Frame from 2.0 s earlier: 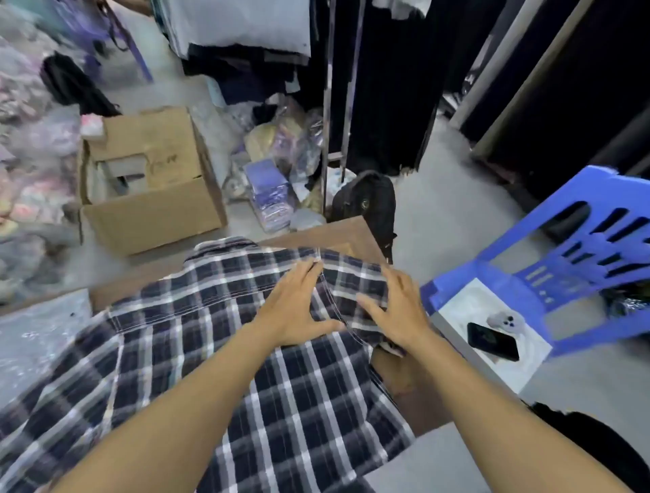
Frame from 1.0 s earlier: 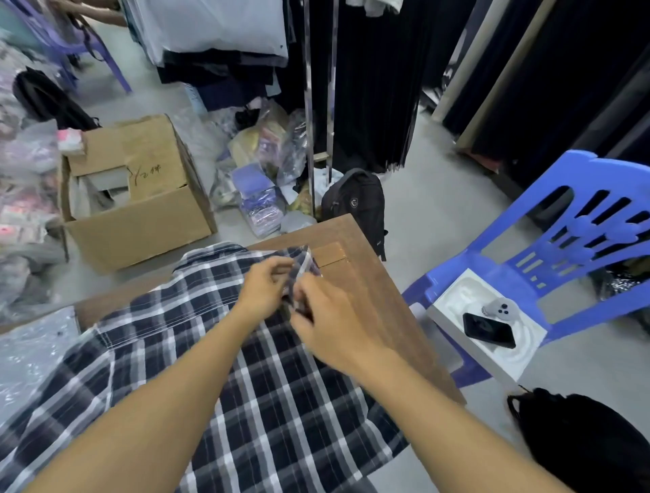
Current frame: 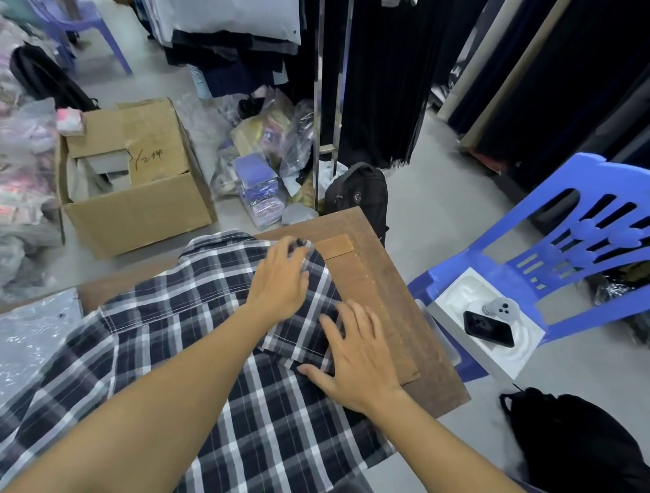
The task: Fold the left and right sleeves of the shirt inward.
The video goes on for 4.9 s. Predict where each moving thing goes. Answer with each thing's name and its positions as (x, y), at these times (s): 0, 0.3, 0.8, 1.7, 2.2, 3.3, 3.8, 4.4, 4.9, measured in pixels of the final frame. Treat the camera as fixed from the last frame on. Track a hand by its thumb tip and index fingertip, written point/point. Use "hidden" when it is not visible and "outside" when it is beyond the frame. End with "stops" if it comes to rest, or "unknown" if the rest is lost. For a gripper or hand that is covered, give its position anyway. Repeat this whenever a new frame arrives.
dark plaid shirt: (239, 386) (245, 381) (230, 405) (189, 401) (223, 390) (247, 390) (247, 394) (237, 391) (230, 391)
left hand: (304, 273)/(305, 249) (313, 291)/(309, 257) (190, 300)/(185, 274) outside (157, 373)/(158, 384) (188, 393)/(158, 355) (100, 469)/(96, 458) (161, 413)/(140, 374) (143, 370)/(131, 356)
right hand: (303, 358)/(329, 320) (307, 373)/(317, 326) (217, 331)/(227, 293) (95, 323)/(83, 327) (158, 302)/(149, 306) (118, 332)/(107, 304) (180, 372)/(175, 319) (121, 332)/(111, 309) (152, 288)/(159, 263)

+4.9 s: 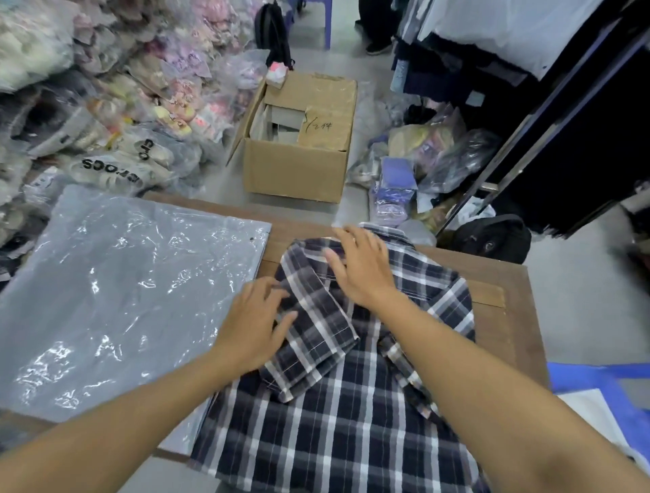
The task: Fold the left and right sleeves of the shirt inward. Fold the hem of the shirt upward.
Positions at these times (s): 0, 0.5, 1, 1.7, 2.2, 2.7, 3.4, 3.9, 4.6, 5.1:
dark plaid shirt: (350, 371) (360, 377) (386, 326) (413, 236) (405, 259) (385, 322) (378, 319) (380, 316) (374, 315) (371, 319)
left hand: (297, 311)/(287, 293) (301, 273)/(297, 267) (326, 191)/(328, 182) (358, 73)/(352, 65) (329, 146)/(339, 140) (304, 314)/(303, 307) (326, 286)/(306, 284) (335, 253)/(326, 257) (298, 214)/(291, 210) (299, 220)/(273, 194)
right hand: (329, 249)/(336, 230) (448, 306)/(456, 303) (505, 239)/(512, 236) (559, 143)/(563, 142) (544, 198)/(542, 185) (467, 339)/(463, 340) (459, 321)/(463, 322) (466, 302)/(465, 296) (457, 321)/(462, 310) (456, 316)/(466, 318)

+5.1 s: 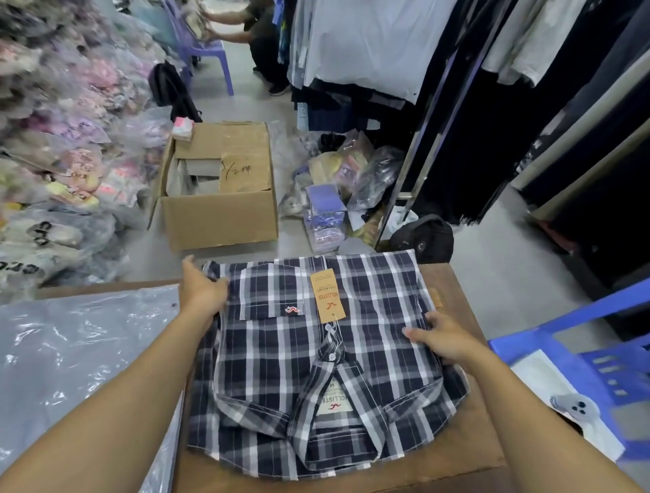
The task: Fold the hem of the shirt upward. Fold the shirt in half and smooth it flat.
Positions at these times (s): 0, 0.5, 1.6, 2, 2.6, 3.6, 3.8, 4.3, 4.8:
dark plaid shirt: (325, 358) (332, 360) (298, 366) (281, 365) (290, 364) (284, 365) (290, 362) (319, 369) (357, 400)
left hand: (228, 277)/(194, 258) (343, 376)/(322, 290) (259, 348)/(265, 305) (191, 306)/(200, 301) (282, 329)/(276, 299) (342, 418)/(338, 344) (317, 375)/(314, 330) (323, 385)/(303, 331) (241, 368)/(238, 365)
right hand: (402, 330)/(411, 328) (396, 306)/(415, 304) (265, 322)/(279, 286) (214, 340)/(242, 305) (298, 327)/(293, 304) (261, 291)/(260, 266) (322, 296)/(343, 282) (346, 338)/(335, 319) (295, 320)/(274, 296)

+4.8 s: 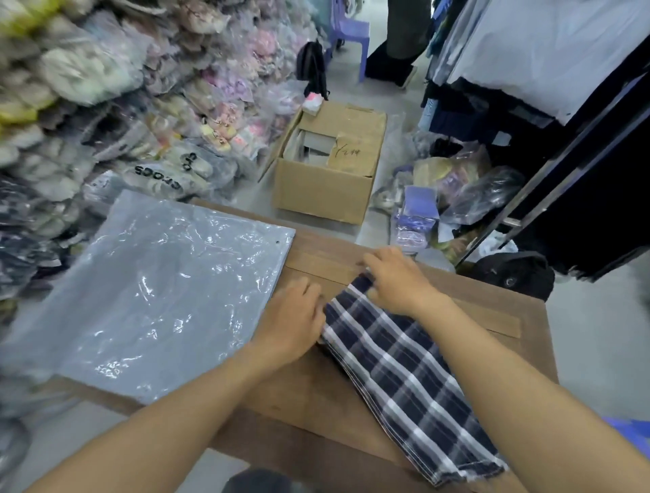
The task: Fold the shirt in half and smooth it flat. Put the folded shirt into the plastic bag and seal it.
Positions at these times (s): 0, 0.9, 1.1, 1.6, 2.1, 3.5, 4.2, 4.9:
dark plaid shirt: (406, 376) (391, 354) (391, 354) (396, 358) (377, 345) (366, 334) (353, 347) (311, 324)
clear plastic zip bag: (168, 290) (161, 293) (164, 294) (169, 288) (184, 290) (199, 274) stops
left hand: (318, 306)/(316, 303) (260, 320)/(253, 325) (264, 309)/(261, 314) (253, 335)/(254, 326) (267, 275)/(274, 285) (281, 291)/(301, 270) (292, 311)/(302, 279) (292, 314)/(305, 275)
right hand: (372, 288)/(361, 261) (354, 275)/(341, 270) (343, 287)/(327, 284) (332, 307)/(318, 304) (315, 293)/(304, 286) (294, 298)/(279, 280) (425, 322)/(459, 347) (370, 340)/(396, 311)

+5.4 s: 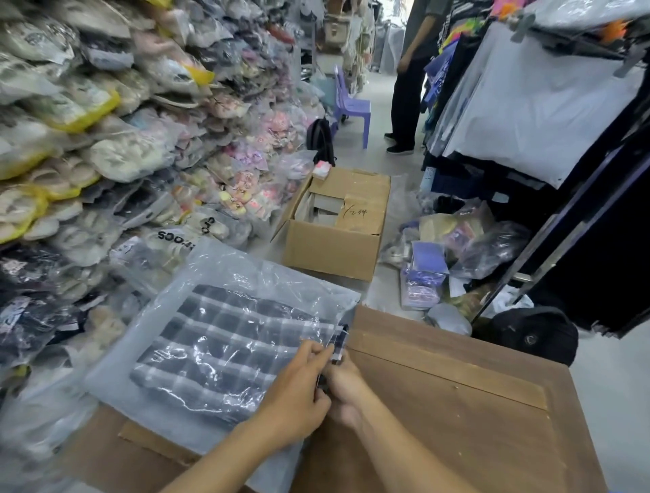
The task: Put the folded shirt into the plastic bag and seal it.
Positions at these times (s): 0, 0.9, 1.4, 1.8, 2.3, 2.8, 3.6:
dark plaid shirt: (239, 354) (268, 372) (271, 374) (283, 366) (307, 363) (315, 368) (382, 402)
clear plastic zip bag: (223, 351) (266, 378) (267, 371) (279, 367) (310, 365) (315, 366) (388, 402)
left hand: (320, 388)/(336, 345) (390, 382)/(402, 360) (398, 307)/(400, 312) (406, 289)/(406, 298) (410, 267)/(414, 275) (421, 274)/(424, 284) (381, 430)/(387, 338)
right hand: (305, 368)/(313, 353) (398, 303)/(394, 324) (403, 309)/(402, 327) (402, 331)/(413, 360) (405, 392)/(414, 418) (415, 476)/(431, 492) (429, 443)/(438, 360)

